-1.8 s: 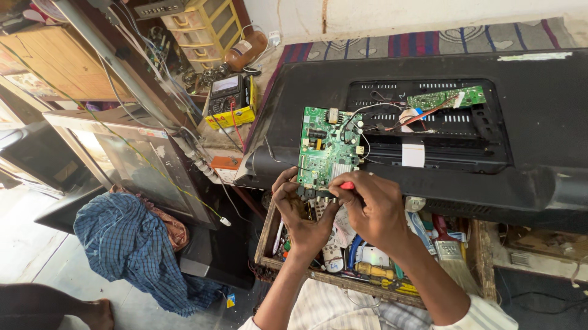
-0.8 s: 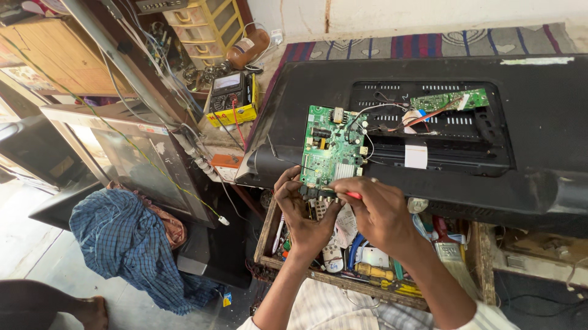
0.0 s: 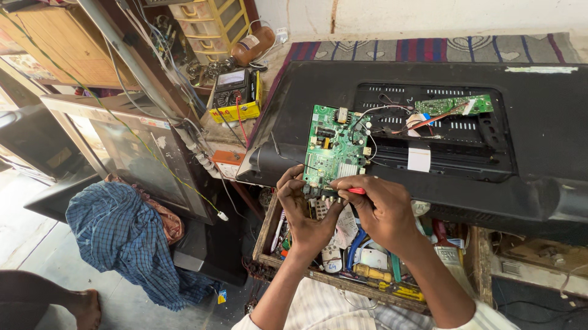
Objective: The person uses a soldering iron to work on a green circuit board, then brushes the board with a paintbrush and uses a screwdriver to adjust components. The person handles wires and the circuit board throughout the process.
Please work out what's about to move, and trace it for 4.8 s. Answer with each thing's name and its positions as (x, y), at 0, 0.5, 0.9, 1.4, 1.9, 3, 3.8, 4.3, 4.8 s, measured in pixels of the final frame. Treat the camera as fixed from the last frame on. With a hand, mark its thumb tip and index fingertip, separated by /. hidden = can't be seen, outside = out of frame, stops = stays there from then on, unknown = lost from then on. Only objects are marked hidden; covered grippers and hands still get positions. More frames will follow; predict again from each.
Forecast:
small red-handled screwdriver: (354, 191) (355, 198) (355, 200) (353, 202) (358, 207) (352, 171) (351, 173) (348, 179) (351, 174)
right hand: (342, 191)/(340, 182) (342, 197)/(342, 190) (342, 198)/(342, 193) (339, 200)/(340, 192) (347, 201)/(350, 195) (336, 177)/(339, 175) stops

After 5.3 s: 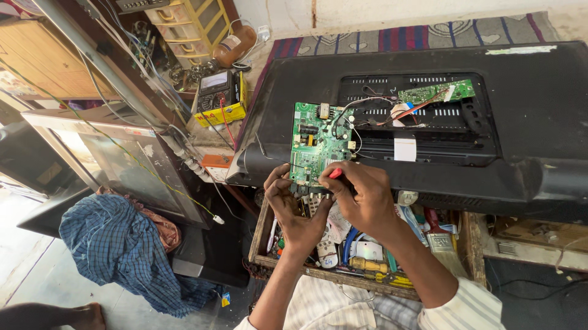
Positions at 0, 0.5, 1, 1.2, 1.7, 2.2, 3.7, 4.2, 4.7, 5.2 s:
small red-handled screwdriver: (334, 173) (340, 173) (340, 171) (337, 172) (339, 172) (343, 177) (337, 182) (344, 183) (341, 176) (340, 171)
right hand: (323, 178)/(326, 173) (327, 177)/(330, 175) (326, 177)/(331, 175) (326, 178)/(329, 175) (326, 176)/(331, 175) (328, 178)/(333, 178) (337, 187)/(329, 179) (337, 186)/(331, 177) (331, 181)/(330, 175) (325, 178)/(329, 173)

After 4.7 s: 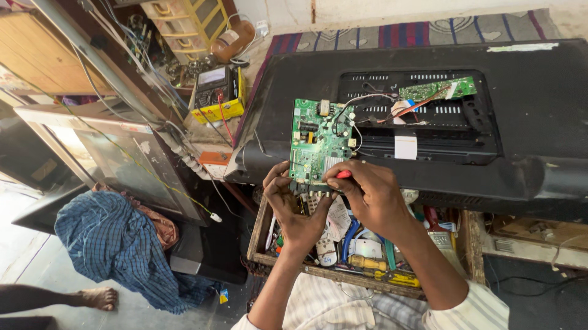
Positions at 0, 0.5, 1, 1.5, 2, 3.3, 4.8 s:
red-handled paintbrush: (438, 238) (438, 238) (438, 238) (438, 238) (438, 238) (463, 259) (331, 153)
right hand: (331, 179)/(330, 173) (326, 176)/(329, 171) (324, 176)/(327, 167) (324, 175)/(328, 170) (331, 173)/(333, 171) (457, 274)/(464, 264) (317, 171)/(325, 154)

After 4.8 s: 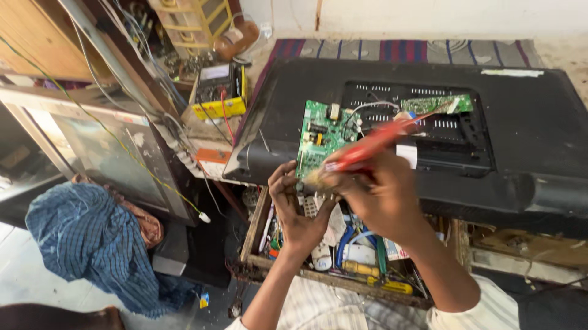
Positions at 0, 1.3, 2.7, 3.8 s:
large green circuit board: (328, 142) (355, 78) (380, 82) (367, 84)
small red-handled screwdriver: hidden (480, 105) (409, 103) hidden
red-handled paintbrush: (354, 154) (372, 276) stops
left hand: (336, 196)/(294, 176) (352, 121)/(321, 74) (357, 115)/(367, 63) (341, 112)/(331, 100)
right hand: (333, 172)/(342, 156) (454, 107)/(466, 92) (383, 112)/(385, 89) (354, 120)/(361, 125)

